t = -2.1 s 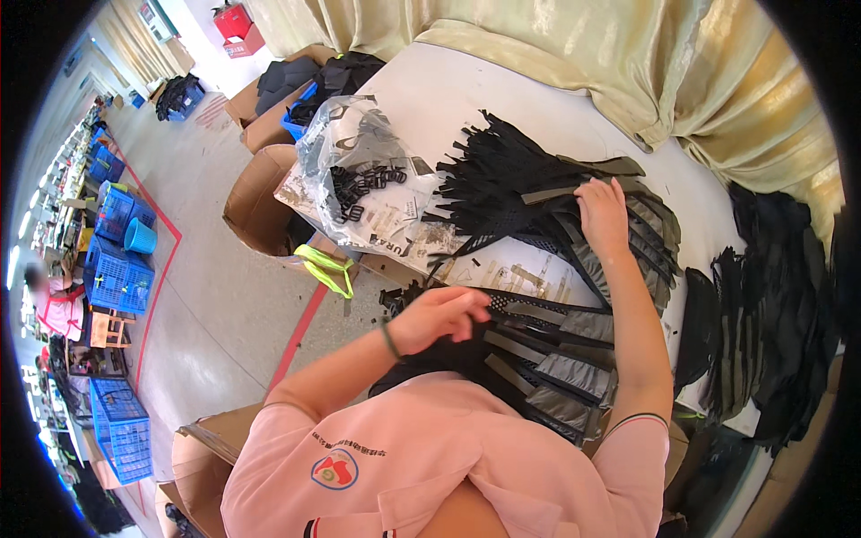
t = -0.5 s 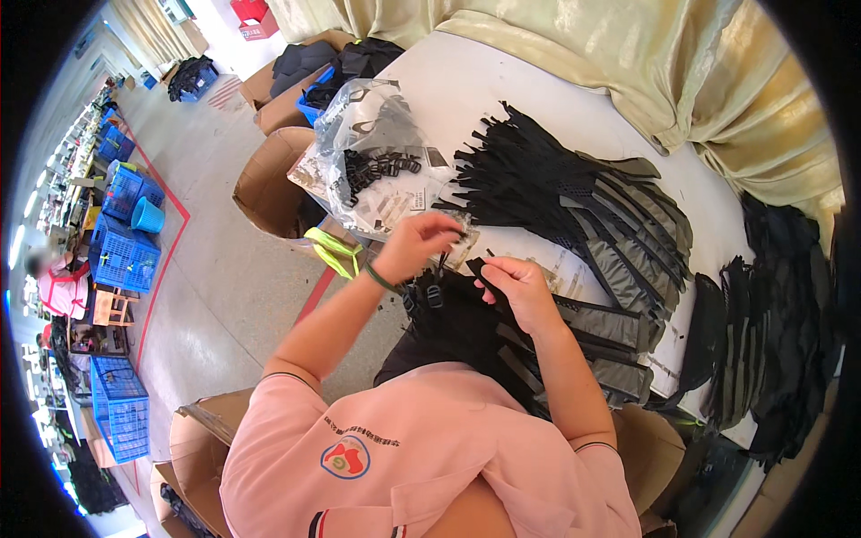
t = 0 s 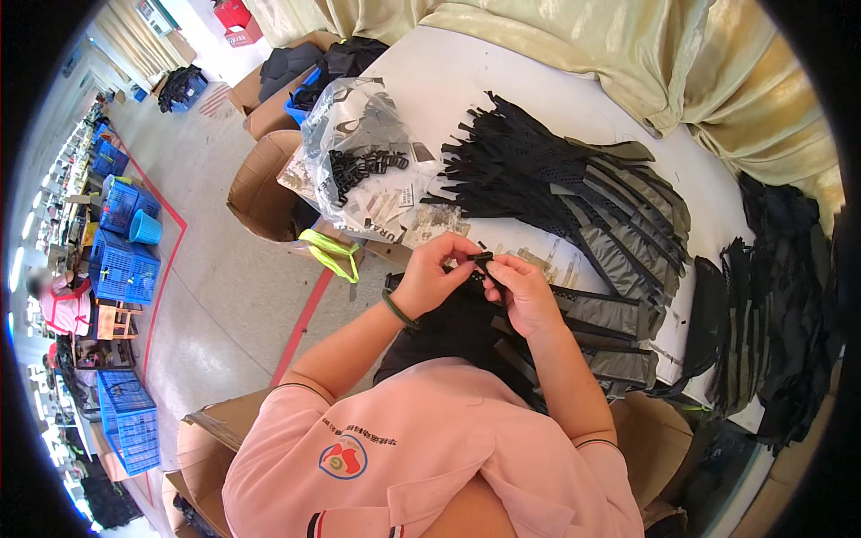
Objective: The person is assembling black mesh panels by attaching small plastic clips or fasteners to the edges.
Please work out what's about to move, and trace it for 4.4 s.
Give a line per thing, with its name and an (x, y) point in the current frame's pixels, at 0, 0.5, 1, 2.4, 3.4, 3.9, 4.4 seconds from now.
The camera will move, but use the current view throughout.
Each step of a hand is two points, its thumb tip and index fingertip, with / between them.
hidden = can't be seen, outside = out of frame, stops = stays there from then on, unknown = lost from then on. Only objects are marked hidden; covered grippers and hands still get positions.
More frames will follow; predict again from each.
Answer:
black mesh and grey fabric panel: (568, 350) (570, 351) (570, 351) (575, 345) (588, 346) (542, 294) (573, 303)
small black plastic buckle: (480, 257) (488, 253) (491, 256) (499, 267) (511, 280) (420, 270) hidden
left hand: (471, 266)/(474, 253) (478, 270)/(479, 259) (479, 271)/(480, 261) (497, 264)/(491, 264) (505, 305)/(509, 290) (429, 281)/(419, 249) (517, 192)/(513, 197)
right hand: (494, 266)/(485, 266) (499, 261)/(491, 258) (494, 264)/(489, 264) (502, 289)/(513, 278) (522, 284)/(518, 278) (527, 263)/(528, 253) (520, 258)/(509, 252)

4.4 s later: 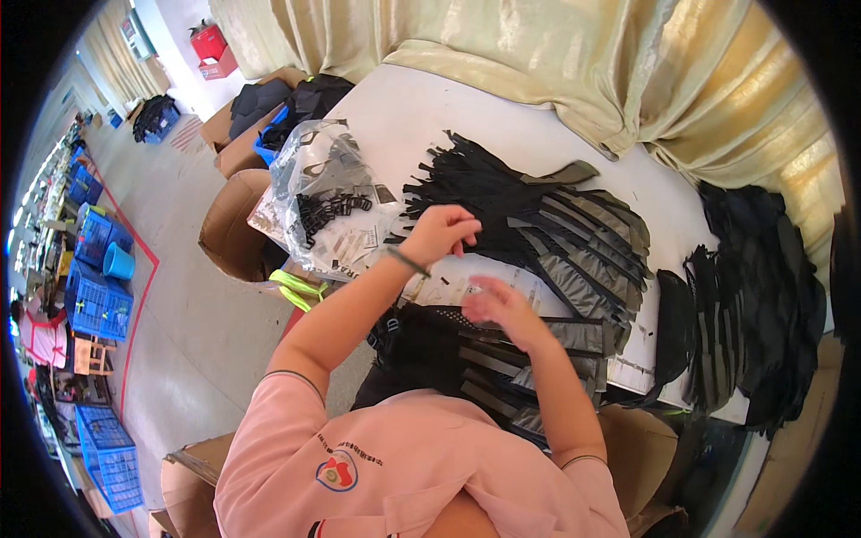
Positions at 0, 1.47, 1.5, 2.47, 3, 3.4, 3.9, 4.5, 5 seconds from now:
black mesh and grey fabric panel: hidden (527, 352) (528, 352) (545, 324) (552, 355) (553, 360) stops
small black plastic buckle: hidden hidden hidden (374, 244) (448, 300) (450, 305) (461, 309) (467, 306) (476, 307)
left hand: (478, 229)/(474, 233) (355, 204)/(346, 188) (358, 205)/(349, 186) (379, 251)/(379, 238) (442, 284)/(445, 292) (448, 288)/(450, 297) (455, 293)/(455, 302) (466, 293)/(462, 293) (470, 303)/(462, 302)
right hand: (484, 292)/(473, 286) (428, 317)/(421, 312) (429, 316)/(422, 310) (429, 300)/(427, 293) (467, 307)/(459, 303) (462, 318)/(461, 317) (472, 312)/(470, 297) (476, 315)/(475, 309) (472, 317)/(490, 308)

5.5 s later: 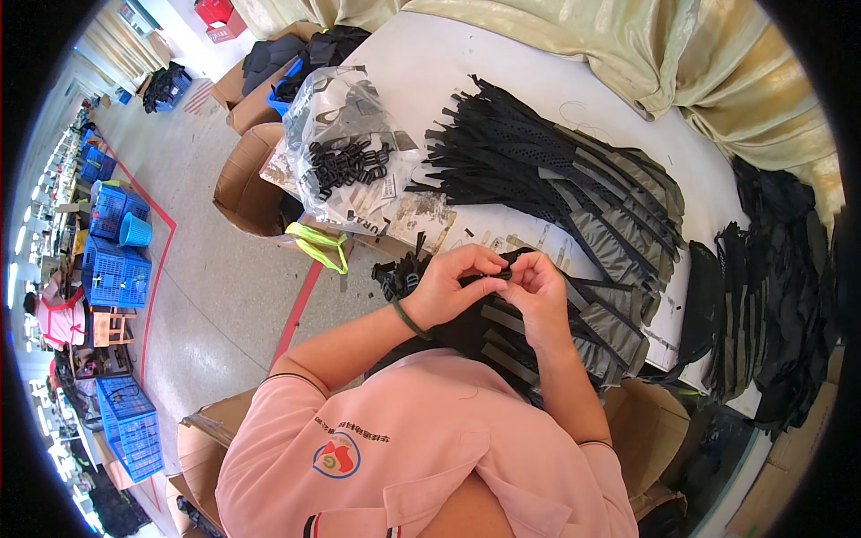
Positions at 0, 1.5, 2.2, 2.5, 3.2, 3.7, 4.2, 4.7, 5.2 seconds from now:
black mesh and grey fabric panel: (587, 323) (586, 317) (545, 290) (536, 288) (555, 297) hidden hidden hidden hidden
black mesh and grey fabric panel: hidden hidden hidden (580, 156) (534, 287) (541, 327) (557, 335) stops
small black plastic buckle: hidden hidden hidden hidden hidden hidden hidden (362, 188) (417, 212)
left hand: (499, 287)/(497, 274) (515, 287)/(511, 267) (432, 309)/(428, 292) (431, 274)/(425, 262) (474, 179)/(487, 186) (446, 217)/(458, 202) (369, 181)/(367, 173) (364, 192)/(357, 183) (413, 219)/(413, 210)
right hand: (502, 283)/(520, 271) (525, 271)/(532, 249) (561, 221)/(565, 217) (624, 180)/(624, 165) (591, 358)/(584, 346) (476, 248)/(472, 228) (466, 263)/(464, 247) (458, 256)/(453, 243) (450, 253)/(443, 251)

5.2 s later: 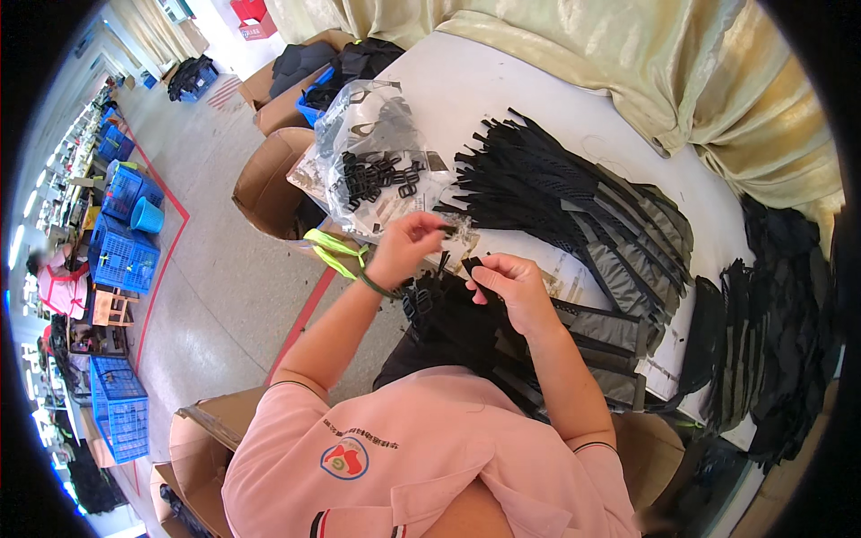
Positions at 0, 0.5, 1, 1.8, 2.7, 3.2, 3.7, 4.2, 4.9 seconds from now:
black mesh and grey fabric panel: (570, 355) (572, 354) (546, 336) hidden hidden hidden hidden (554, 355) (556, 343)
small black plastic buckle: (447, 230) (481, 257) (496, 266) (489, 263) (500, 278) (510, 285) (510, 289) hidden hidden
left hand: (443, 236)/(443, 227) (470, 269)/(478, 254) (486, 276)/(485, 270) (481, 272)/(479, 268) (503, 262)/(495, 265) (517, 296)/(510, 290) (525, 313)/(515, 292) (507, 338)/(508, 318) (485, 329)/(486, 322)
right hand: (479, 271)/(471, 270) (492, 267)/(485, 267) (505, 259)/(500, 261) (501, 263)/(499, 261) (505, 283)/(508, 279) (516, 285)/(529, 291) (527, 284)/(533, 277) (514, 294)/(511, 295) (624, 223)/(626, 217)

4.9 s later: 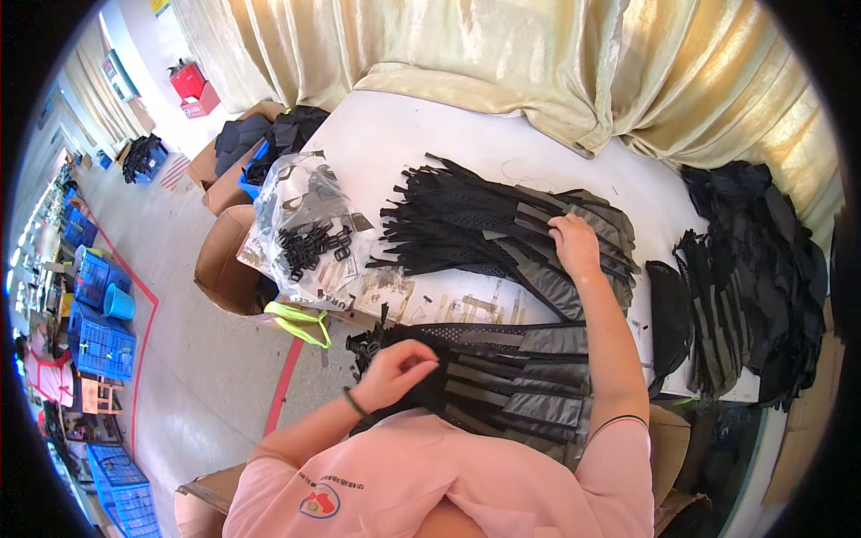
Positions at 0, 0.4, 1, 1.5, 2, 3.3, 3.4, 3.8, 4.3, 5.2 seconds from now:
black mesh and grey fabric panel: (531, 219) (493, 318) (507, 371) (516, 370) (522, 377) (537, 379) (537, 379) (535, 381) (538, 380) (487, 372)
small black plastic buckle: hidden hidden hidden (348, 246) (396, 295) (435, 320) (437, 320) (442, 323) (449, 327) hidden
left hand: (432, 368)/(432, 361) (431, 255)/(446, 258) (404, 290)/(409, 276) (349, 257)/(346, 245) (386, 284)/(389, 285) (429, 306)/(425, 317) (430, 306)/(426, 317) (439, 310)/(434, 315) (444, 319)/(439, 319) (386, 359)/(373, 339)
right hand: (554, 235)/(555, 229) (536, 341)/(531, 337) (426, 320)/(419, 305) (419, 316)/(414, 311) (427, 311)/(421, 308) (448, 327)/(446, 316) (445, 328)/(447, 314) (449, 332)/(450, 322) (450, 337)/(466, 325) (537, 254)/(541, 242)

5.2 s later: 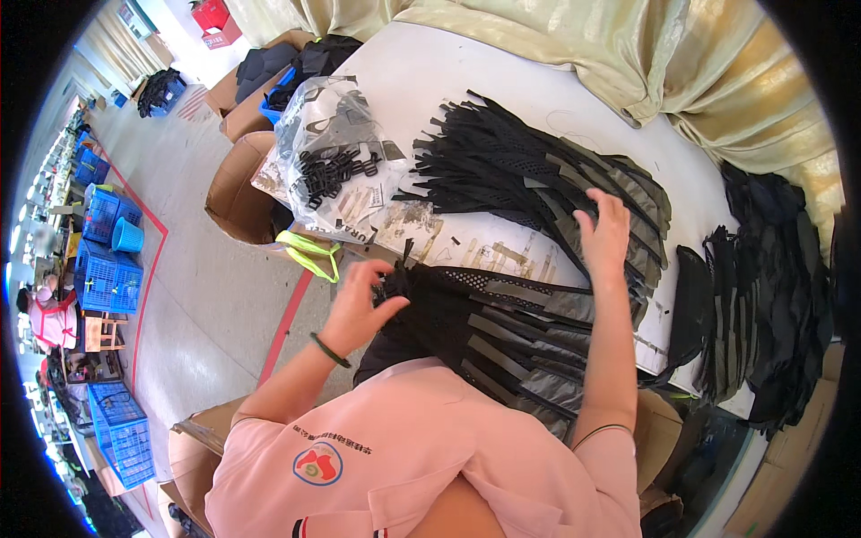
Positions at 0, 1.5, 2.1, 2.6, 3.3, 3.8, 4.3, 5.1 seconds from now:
black mesh and grey fabric panel: (565, 204) (533, 339) (551, 341) (560, 350) (560, 351) (558, 349) (564, 345) (564, 345)
small black plastic buckle: hidden (368, 166) (427, 220) (460, 249) (471, 266) (474, 266) (477, 262) (489, 275)
left hand: (405, 302)/(394, 278) (373, 172)/(369, 162) (417, 216)/(427, 215) (459, 253)/(462, 238) (456, 276)/(464, 262) (461, 275)/(466, 266) (463, 263)/(466, 260) (480, 273)/(475, 270)
right hand: (579, 213)/(585, 201) (443, 277)/(437, 269) (470, 251)/(461, 248) (474, 277)/(464, 275) (480, 274)/(473, 271) (484, 276)/(480, 275) (483, 284)/(483, 275) (485, 291)/(507, 284)

